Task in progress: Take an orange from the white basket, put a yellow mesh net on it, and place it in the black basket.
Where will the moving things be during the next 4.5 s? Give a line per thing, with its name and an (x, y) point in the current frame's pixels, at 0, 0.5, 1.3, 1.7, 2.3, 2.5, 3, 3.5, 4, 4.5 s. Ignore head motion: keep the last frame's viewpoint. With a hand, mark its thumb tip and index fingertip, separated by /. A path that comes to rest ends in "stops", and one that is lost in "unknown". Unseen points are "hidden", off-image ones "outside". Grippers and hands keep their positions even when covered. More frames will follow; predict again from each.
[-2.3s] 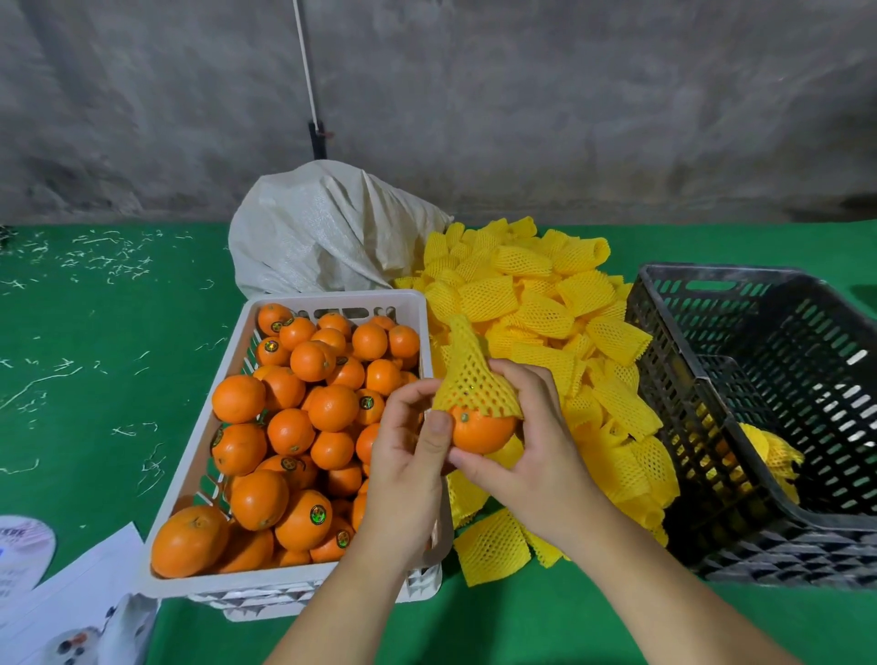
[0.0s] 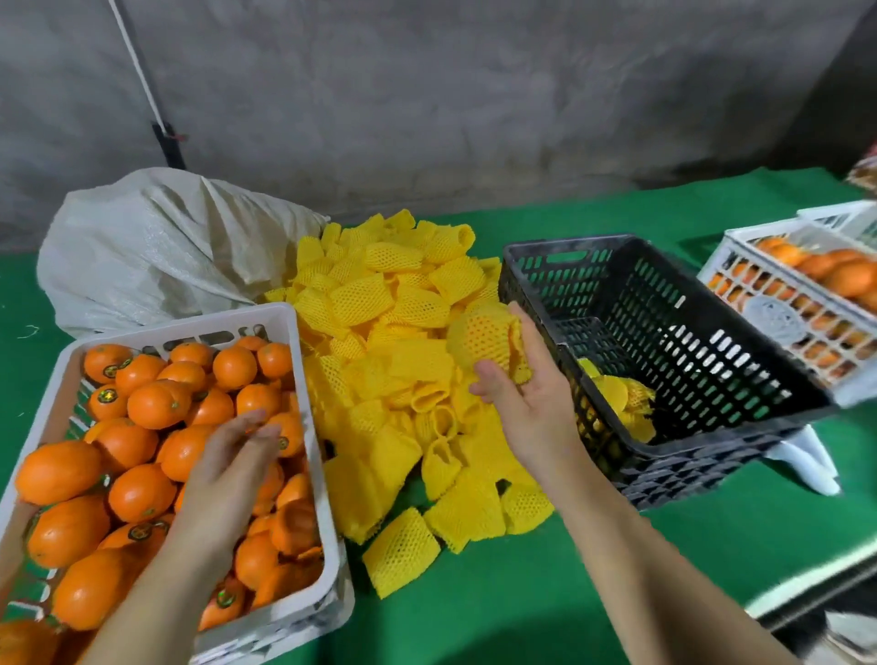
orange: hidden hidden (229, 428) (293, 436) (309, 440) (299, 435) (321, 462) (247, 454) (326, 428) (348, 420)
yellow mesh net: (419, 361) (419, 361) (415, 346) (352, 394) (329, 425) (325, 432) (317, 405) (257, 443) (302, 423) (301, 425)
right hand: (481, 356)/(514, 301) (571, 369)/(596, 340) (425, 387)/(433, 367) (384, 398)/(377, 369) (354, 425)/(337, 394) (352, 430)/(328, 403) (325, 408)/(333, 399) (284, 478)/(276, 468) (304, 469)/(350, 393) (324, 447)/(350, 368)

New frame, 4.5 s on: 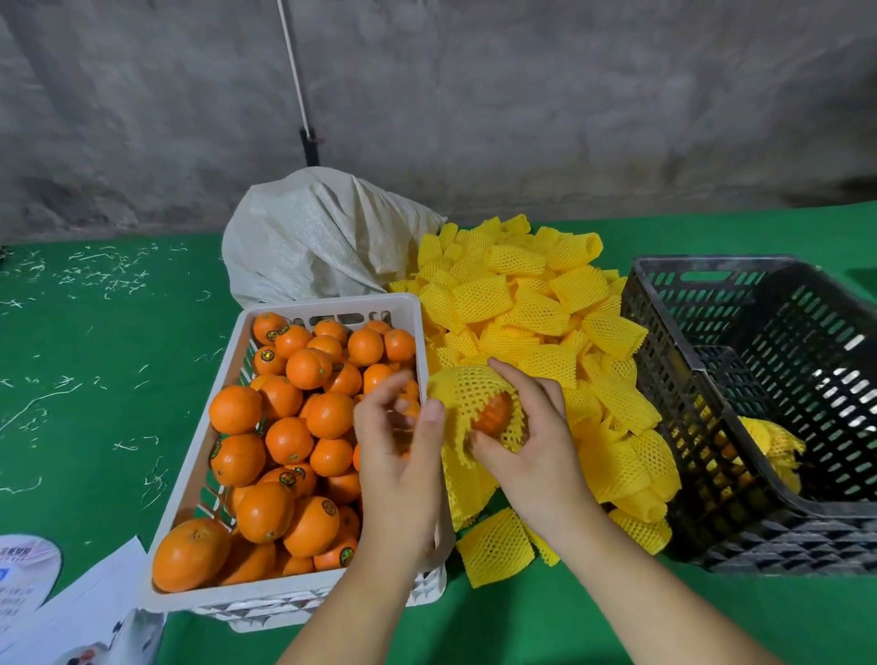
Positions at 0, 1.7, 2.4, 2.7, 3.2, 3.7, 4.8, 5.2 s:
yellow mesh net: (473, 403) hidden (708, 364) stops
orange: hidden hidden (390, 409) (438, 393) (436, 394) (461, 436) (401, 436) (416, 439)
yellow mesh net: (547, 363) (547, 363) (537, 354) (436, 359) (472, 375) (479, 403) (403, 419) (405, 401)
left hand: (434, 398)/(414, 368) (392, 542)/(368, 526) (404, 419)/(393, 396) (449, 402)/(442, 386) (439, 407)/(446, 386) (467, 458)/(462, 403) (442, 450)/(377, 407) (405, 430)/(412, 396)
right hand: (462, 429)/(490, 361) (577, 402)/(576, 373) (535, 379)/(534, 369) (472, 381)/(460, 378) (476, 390)/(459, 364) (481, 413)/(496, 429) (437, 462)/(425, 445) (440, 430)/(439, 399)

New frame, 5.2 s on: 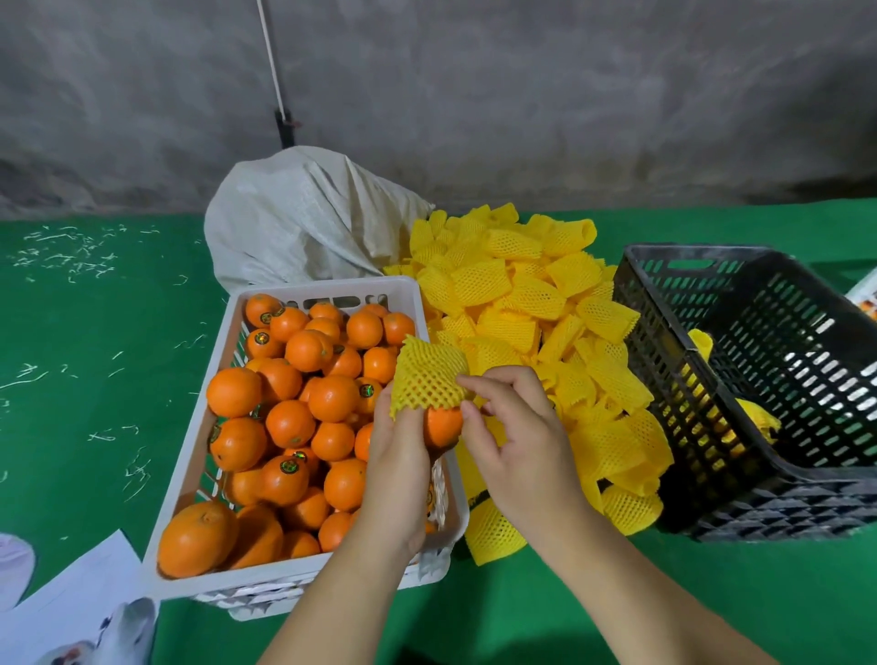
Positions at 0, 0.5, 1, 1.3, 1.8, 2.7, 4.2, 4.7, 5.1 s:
orange: (434, 415) (461, 409) (446, 408) (443, 402) (439, 402) (492, 395) hidden hidden hidden
yellow mesh net: (429, 376) (446, 375) (429, 372) (428, 363) (437, 391) (486, 389) hidden hidden hidden
yellow mesh net: hidden hidden hidden hidden hidden hidden hidden (601, 417) (537, 360)
left hand: (424, 406)/(428, 373) (435, 411)/(457, 390) (414, 414)/(432, 403) (408, 400)/(436, 385) (434, 413)/(456, 402) (453, 418)/(448, 389) unknown
right hand: (466, 402)/(462, 374) (453, 406)/(463, 373) (512, 410)/(493, 390) (486, 396)/(476, 371) (460, 469)/(480, 435) (471, 419)/(510, 357) (724, 374)/(751, 358) (614, 414)/(618, 401) (543, 382)/(530, 348)

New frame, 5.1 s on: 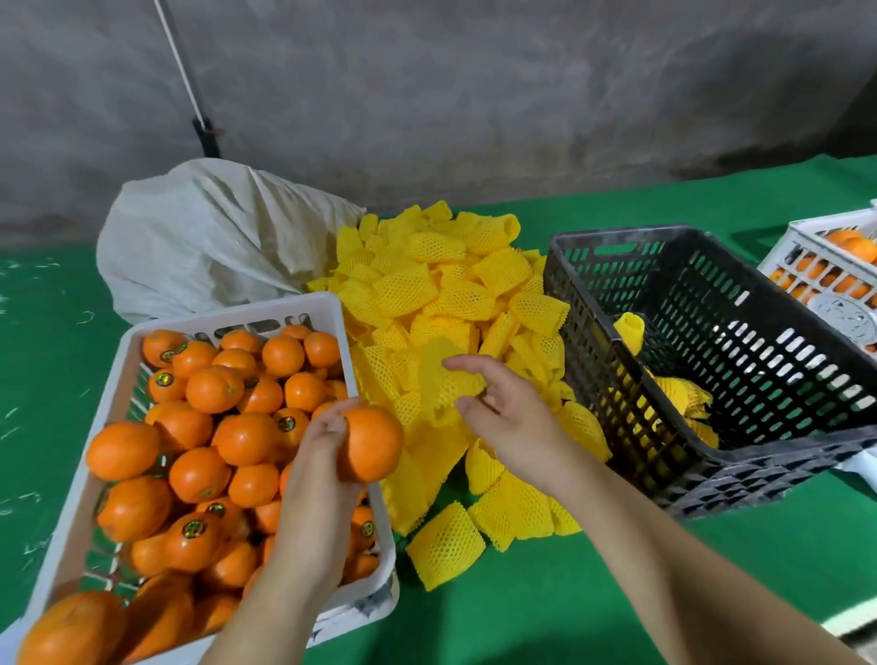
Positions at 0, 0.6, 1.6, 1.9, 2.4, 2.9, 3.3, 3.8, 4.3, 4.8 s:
orange: hidden (367, 494) (370, 507) (363, 501) (358, 504) (352, 483) (332, 482) (337, 479) (340, 476) (386, 462)
yellow mesh net: (449, 377) (413, 390) (385, 419) (410, 411) (403, 435) (377, 406) (369, 405) (368, 422) (367, 416) (399, 422)
right hand: (458, 399)/(441, 365) (417, 439)/(391, 410) (418, 438)/(408, 428) (411, 437)/(425, 434) (406, 432)/(412, 424) (406, 445)/(409, 436) (410, 473)/(402, 454) (411, 497)/(413, 492) (374, 530)/(392, 498) (365, 511)/(412, 423)

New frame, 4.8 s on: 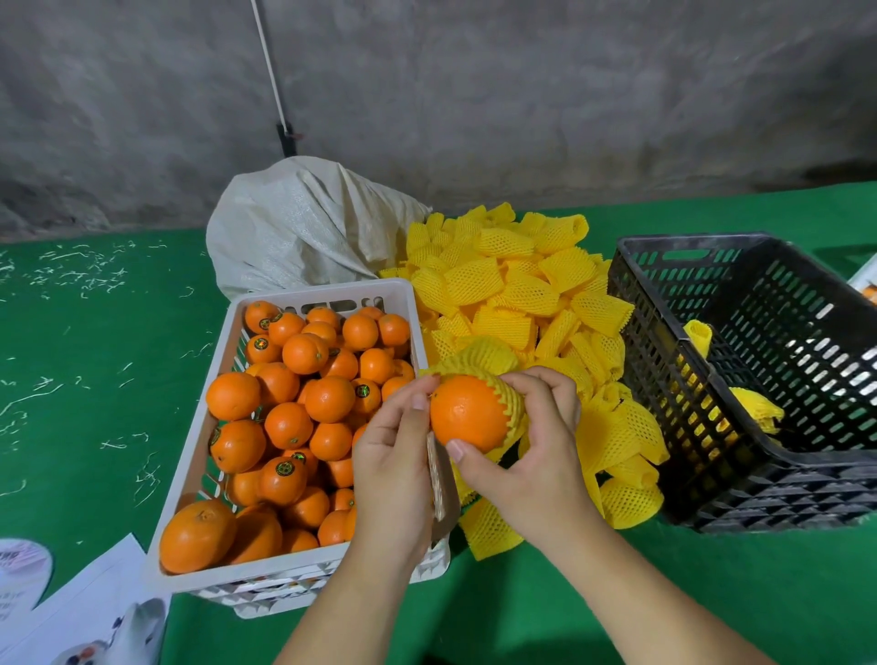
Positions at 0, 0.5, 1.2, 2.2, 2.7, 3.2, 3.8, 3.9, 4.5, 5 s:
orange: (469, 413) (477, 411) (511, 391) (772, 360) hidden hidden hidden hidden hidden hidden
yellow mesh net: (482, 380) (479, 396) (505, 385) (771, 355) hidden hidden hidden hidden hidden hidden
orange: hidden hidden hidden hidden hidden (360, 468) (493, 449) (481, 457) (427, 428) (401, 418)
yellow mesh net: hidden hidden hidden hidden hidden (545, 367) (483, 367) (477, 376) (446, 363) (422, 372)
left hand: (417, 392)/(436, 376) (428, 411)/(435, 395) (479, 431)/(485, 423) unknown
right hand: (451, 450)/(492, 384) (457, 446)/(495, 376) (498, 407)/(519, 352) (755, 360)/(793, 341) (583, 388)/(580, 367) (555, 371)/(551, 337) (504, 396)/(506, 376) (500, 402)/(488, 378) (476, 422)/(473, 378) (451, 436)/(457, 424)

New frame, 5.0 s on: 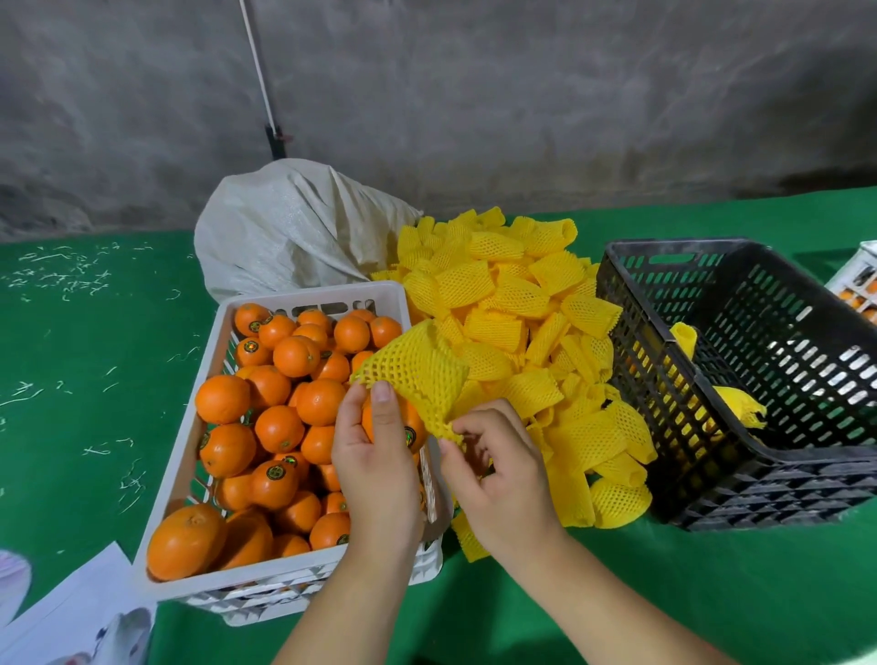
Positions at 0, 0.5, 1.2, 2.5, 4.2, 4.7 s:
orange: (395, 420) (423, 409) (480, 394) (490, 412) hidden hidden
yellow mesh net: (415, 373) (432, 368) (476, 385) (478, 400) hidden hidden
orange: hidden hidden hidden hidden (347, 453) (434, 430)
yellow mesh net: hidden hidden hidden hidden (508, 396) (473, 396)
left hand: (382, 383)/(378, 384) (390, 390)/(408, 362) (432, 400)/(434, 387) (458, 422)/(464, 398) (354, 421)/(338, 414) (410, 404)/(445, 383)
right hand: (445, 437)/(450, 425) (424, 450)/(458, 366) (457, 426)/(506, 367) (464, 433)/(482, 369) (517, 408)/(514, 393) (488, 406)/(468, 354)

